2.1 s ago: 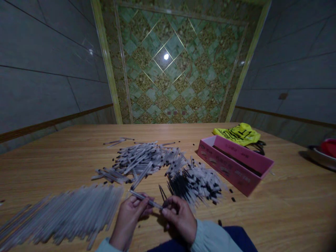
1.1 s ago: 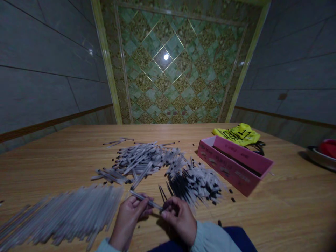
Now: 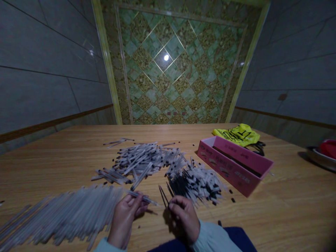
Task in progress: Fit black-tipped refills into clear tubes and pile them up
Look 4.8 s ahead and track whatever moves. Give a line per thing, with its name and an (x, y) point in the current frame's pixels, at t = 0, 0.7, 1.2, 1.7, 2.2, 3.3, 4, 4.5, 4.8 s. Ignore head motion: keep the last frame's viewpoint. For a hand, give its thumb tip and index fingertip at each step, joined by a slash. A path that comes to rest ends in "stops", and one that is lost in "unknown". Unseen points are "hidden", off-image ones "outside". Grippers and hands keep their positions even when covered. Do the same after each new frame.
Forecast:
clear pen tube: (143, 198) (135, 196) (102, 194) hidden hidden hidden hidden hidden hidden
clear pen tube: hidden hidden hidden hidden (140, 179) (150, 193) (145, 200) (147, 202) (148, 202)
black-tipped pen refill: hidden (150, 220) (190, 183) hidden hidden hidden hidden hidden hidden
left hand: (145, 194)/(144, 195) (135, 191)/(136, 186) (104, 196)/(101, 195) (118, 194)/(118, 186) (140, 195)/(140, 186) (139, 193)/(138, 189) (148, 199)/(149, 196) (154, 204)/(153, 203) (154, 203)/(153, 201)
right hand: (170, 204)/(170, 208) (159, 235)/(161, 238) (192, 186)/(193, 192) (197, 182)/(198, 183) (198, 179)/(197, 175) (164, 210)/(165, 205) (162, 218)/(162, 224) (163, 224)/(157, 236) (163, 220)/(160, 230)

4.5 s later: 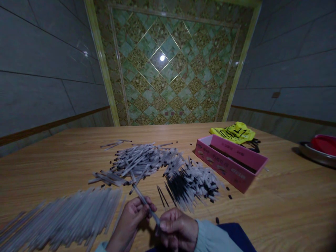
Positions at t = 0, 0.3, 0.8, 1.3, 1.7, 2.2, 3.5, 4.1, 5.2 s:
clear pen tube: (145, 203) (146, 203) (146, 203) (146, 202) (154, 191) (144, 209) (143, 212) (146, 214) (143, 211)
left hand: (152, 204)/(151, 203) (152, 203)/(151, 202) (153, 205)/(151, 201) (153, 205)/(150, 200) (141, 198)/(144, 200) (154, 213)/(156, 212) (151, 213)/(153, 218) (153, 211)/(152, 224) (150, 212)/(152, 218)
right hand: (161, 224)/(156, 235) (162, 220)/(158, 230) (163, 216)/(164, 222) (161, 212)/(161, 224) (168, 203)/(169, 212) (164, 210)/(166, 221) (164, 208)/(168, 226) (163, 214)/(164, 218) (163, 209)/(165, 224)

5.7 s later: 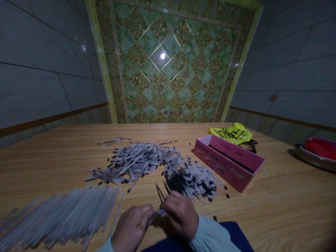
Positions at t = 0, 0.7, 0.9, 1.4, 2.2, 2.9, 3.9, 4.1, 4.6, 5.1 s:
clear pen tube: (146, 217) (137, 208) (137, 208) (139, 199) (143, 202) (145, 202) (144, 202) (144, 202) (142, 202) (137, 199)
left hand: (153, 209)/(151, 226) (147, 202)/(145, 216) (148, 201)/(148, 215) (141, 195)/(141, 189) (145, 198)/(140, 195) (146, 197)/(141, 195) (144, 196)/(141, 196) (144, 196)/(141, 195) (142, 196)/(138, 195) (136, 195)/(135, 193)
right hand: (162, 214)/(161, 214) (191, 177)/(187, 174) (198, 174)/(195, 169) (184, 181)/(183, 175) (156, 216)/(159, 221) (158, 210)/(158, 222) (158, 213)/(158, 221) (156, 216)/(159, 218) (159, 218)/(161, 218) (162, 219)/(162, 221)

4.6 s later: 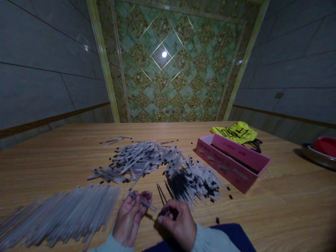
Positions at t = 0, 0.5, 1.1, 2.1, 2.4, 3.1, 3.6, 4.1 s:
left hand: (143, 195)/(139, 194) (137, 194)/(135, 192) (143, 195)/(140, 191) (102, 197)/(103, 188) (130, 195)/(133, 188) (127, 202)/(128, 198) (130, 200)/(132, 197) (133, 196)/(135, 188)
right hand: (159, 218)/(162, 218) (163, 219)/(163, 222) (157, 227)/(160, 231) (181, 193)/(183, 193) (190, 173)/(190, 174) (191, 171)/(189, 171) (190, 172)/(187, 171) (150, 208)/(150, 208)

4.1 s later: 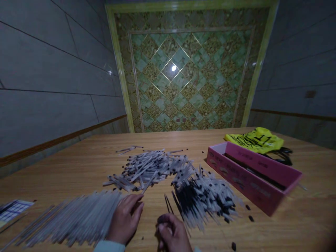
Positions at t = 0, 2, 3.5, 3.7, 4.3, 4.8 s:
clear pen tube: (149, 183) (145, 199) (146, 215) stops
left hand: (141, 205)/(143, 197) (143, 195)/(147, 193) (147, 212)/(147, 212) stops
right hand: (157, 220)/(157, 221) (166, 212)/(160, 221) (165, 223)/(163, 242) (162, 231)/(165, 230) (165, 229)/(166, 228) (165, 228)/(166, 230)

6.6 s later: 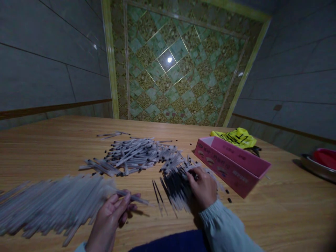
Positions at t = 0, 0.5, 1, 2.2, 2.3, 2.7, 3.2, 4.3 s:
clear pen tube: (130, 197) (133, 199) (119, 196) (137, 210) (137, 213) (137, 218) (130, 208) hidden
left hand: (132, 193)/(133, 195) (135, 195)/(134, 195) (122, 192)/(124, 187) (137, 218)/(150, 210) (139, 219)/(148, 215) (135, 222)/(143, 225) (138, 208)/(137, 220) (101, 184)/(103, 175)
right hand: (190, 173)/(189, 174) (158, 202)/(157, 203) (180, 221)/(184, 223) (158, 204)/(156, 229) (157, 211)/(158, 232) (155, 219)/(159, 229) (191, 173)/(190, 171) (172, 188)/(167, 187)

